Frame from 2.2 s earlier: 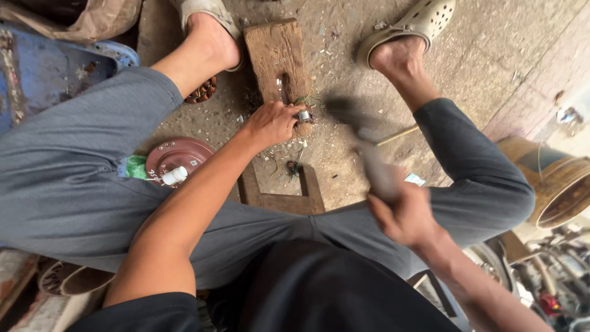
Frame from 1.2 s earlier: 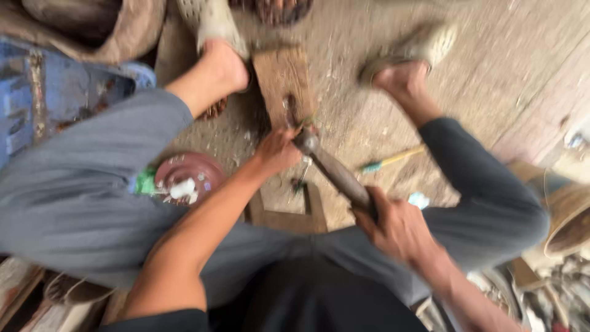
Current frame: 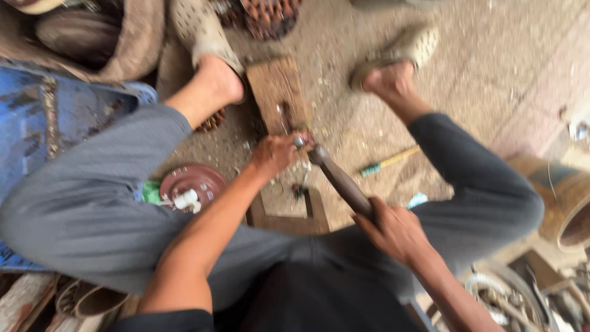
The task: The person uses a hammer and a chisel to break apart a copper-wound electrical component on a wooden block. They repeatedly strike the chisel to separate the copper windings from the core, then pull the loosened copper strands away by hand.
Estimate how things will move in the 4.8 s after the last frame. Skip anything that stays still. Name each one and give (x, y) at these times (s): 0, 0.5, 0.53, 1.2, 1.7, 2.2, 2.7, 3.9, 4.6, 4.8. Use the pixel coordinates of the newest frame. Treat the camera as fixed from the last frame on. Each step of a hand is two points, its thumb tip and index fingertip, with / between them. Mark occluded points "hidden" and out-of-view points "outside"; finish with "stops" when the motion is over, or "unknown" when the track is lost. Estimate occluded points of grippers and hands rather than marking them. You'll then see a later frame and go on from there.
ball-peen hammer with wooden handle: (343, 184) (373, 166) (387, 175) (409, 208) (407, 204) (403, 204) (401, 202) (336, 182) (469, 249) (466, 242)
blue-handled chisel: (300, 142) (300, 153) (300, 150) (292, 111) (296, 83) (293, 116) (290, 120) hidden (282, 117) (279, 104)
left hand: (294, 146)/(304, 134) (299, 151)/(307, 140) (297, 152)/(307, 141) (299, 121)/(289, 121) (308, 97)/(288, 101) (311, 129)/(306, 114) (302, 129)/(301, 125) (297, 157)/(299, 149) (293, 120)/(278, 119) (292, 108)/(280, 111)
right hand: (356, 216)/(370, 203) (370, 215)/(378, 208) (375, 219)/(382, 214) (400, 236)/(395, 232) (398, 228)/(393, 225) (394, 229)/(389, 226) (393, 227)/(388, 226) (355, 214)/(369, 201) (453, 266)/(445, 271) (453, 261)/(445, 268)

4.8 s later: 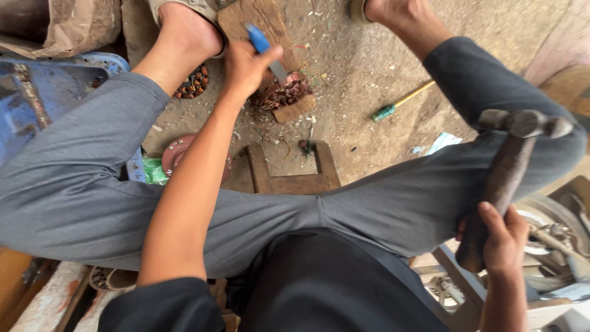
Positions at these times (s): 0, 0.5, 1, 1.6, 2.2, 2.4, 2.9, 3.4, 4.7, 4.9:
ball-peen hammer with wooden handle: (502, 180) (501, 179) (476, 174) (336, 121) (347, 140) (361, 143) (474, 145) (528, 173) (315, 83) (315, 83)
blue-handled chisel: (266, 52) (286, 67) (293, 79) hidden hidden hidden (289, 98) (280, 69) (356, 124) (355, 120)
left hand: (282, 54)/(269, 59) (295, 72)/(285, 73) (295, 78)/(290, 90) (293, 100)/(288, 101) (294, 109)/(298, 84) (293, 113)/(295, 91) (298, 99)/(292, 85) (288, 64)/(282, 63) (343, 152)/(348, 137) (349, 143)/(355, 134)
right hand: (486, 203)/(477, 210) (482, 205)/(471, 209) (450, 205)/(453, 205) (353, 154)/(368, 134) (362, 171)/(379, 154) (360, 173)/(377, 157) (449, 191)/(449, 196) (514, 205)/(496, 206) (361, 125)/(339, 136) (352, 120)/(344, 120)

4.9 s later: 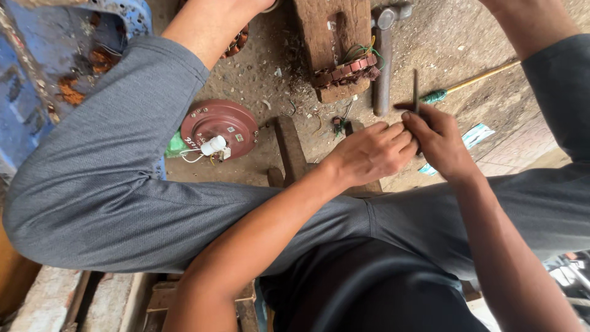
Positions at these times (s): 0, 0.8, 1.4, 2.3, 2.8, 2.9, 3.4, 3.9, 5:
blue-handled chisel: (416, 111) (373, 63) (371, 61) (365, 83) (375, 90) (377, 91) (386, 97) (357, 90) (351, 100)
copper-wound stator with loose wires: (346, 71) (349, 70) (347, 66) (345, 62) (346, 65) (347, 64) (344, 55) (337, 56) (345, 56)
left hand: (403, 136)/(413, 127) (333, 74)/(332, 60) (329, 70)/(329, 56) (327, 71)/(329, 54) (340, 70)/(338, 50) (337, 69)/(337, 51) (333, 63)/(342, 45) (321, 61)/(328, 43) (327, 59)/(335, 42)
right hand: (414, 111)/(400, 104) (396, 52)/(379, 57) (397, 48)/(383, 44) (380, 89)/(369, 86) (367, 80)/(367, 88) (355, 73)/(362, 87) (395, 103)/(391, 91) (366, 96)/(361, 100) (355, 101)/(348, 104)

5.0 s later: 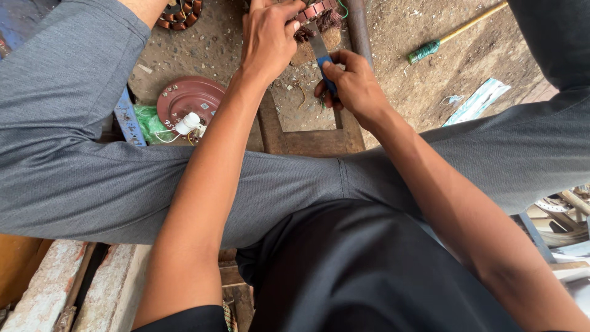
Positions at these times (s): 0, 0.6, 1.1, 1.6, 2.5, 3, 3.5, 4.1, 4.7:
ball-peen hammer with wooden handle: (358, 26) (358, 26) (358, 26) (358, 26) (358, 26) (348, 25) (341, 24) outside (392, 43)
blue-handled chisel: (324, 61) (339, 43) (359, 41) (347, 48) hidden hidden (269, 39) (282, 61) (305, 25)
copper-wound stator with loose wires: (313, 15) (315, 18) (317, 17) (324, 22) (314, 22) (317, 21) stops
left hand: (296, 22)/(301, 1) (298, 16)/(298, 5) (304, 24)/(303, 4) (311, 31)/(309, 13) (310, 24)/(301, 18) (315, 32)/(303, 25) (285, 41)/(294, 21) (294, 59)/(308, 33) (302, 27)/outside
right hand: (328, 61)/(324, 67) (349, 37)/(340, 41) (369, 31)/(354, 30) (356, 41)/(344, 41) outside/(330, 22) unknown

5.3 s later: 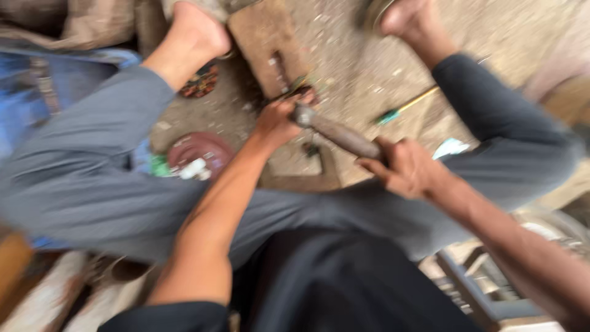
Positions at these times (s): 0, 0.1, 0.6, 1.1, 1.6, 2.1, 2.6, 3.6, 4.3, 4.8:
ball-peen hammer with wooden handle: (343, 136) (351, 134) (347, 130) (349, 142) (450, 105) (480, 121) (469, 129) (440, 119) (332, 141) (344, 139)
blue-handled chisel: hidden hidden hidden (299, 120) (301, 94) (279, 92) (273, 83) (286, 106) (283, 107) hidden
left hand: (298, 115)/(303, 100) (296, 118)/(302, 101) (289, 115)/(302, 97) (287, 116)/(300, 96) (308, 102)/(294, 103) (281, 79)/(266, 86) (283, 80)/(275, 76) (288, 103)/(281, 76) (290, 101)/(277, 82) (297, 102)/(291, 80)
right hand: (360, 165)/(378, 161) (365, 164)/(375, 155) (372, 162)/(386, 156) (369, 164)/(380, 152) (452, 138)/(448, 149) (480, 144)/(458, 164) (474, 132)/(449, 150) (436, 136)/(430, 148) (352, 169)/(367, 162) (349, 172)/(361, 162)

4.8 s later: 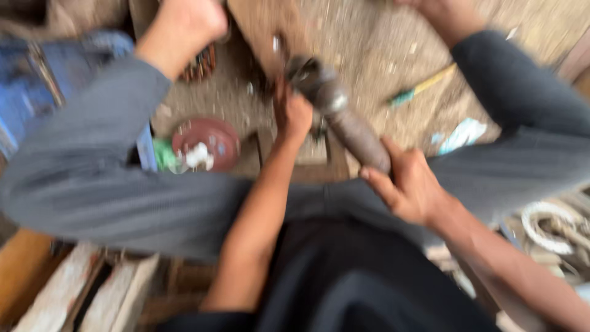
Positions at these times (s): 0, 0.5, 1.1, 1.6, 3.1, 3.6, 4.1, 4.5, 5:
ball-peen hammer with wooden handle: (350, 129) (349, 128) (333, 135) (334, 121) (409, 88) (360, 55) (370, 60) stops
blue-handled chisel: hidden hidden hidden hidden (269, 49) (261, 93) (348, 126) (330, 114) (308, 113)
copper-wound stator with loose wires: (306, 78) (306, 78) (306, 78) (306, 78) (306, 78) (306, 78) (306, 78) (300, 89) (301, 93)
left hand: (302, 83)/(296, 59) (304, 90)/(296, 67) (309, 80)/(298, 61) (306, 68)/(297, 53) (271, 12)/(275, 34) (271, 91)/(269, 76) (308, 123)/(316, 115) (278, 107)/(278, 84) (277, 109)/(278, 91)
right hand: (355, 166)/(368, 154) (354, 168)/(356, 163) (351, 167)/(363, 162) (356, 153)/(372, 153) (408, 104)/(397, 124) (373, 90)/(378, 74) (341, 131)/(337, 114) (329, 122)/(325, 103) (309, 121)/(306, 104)

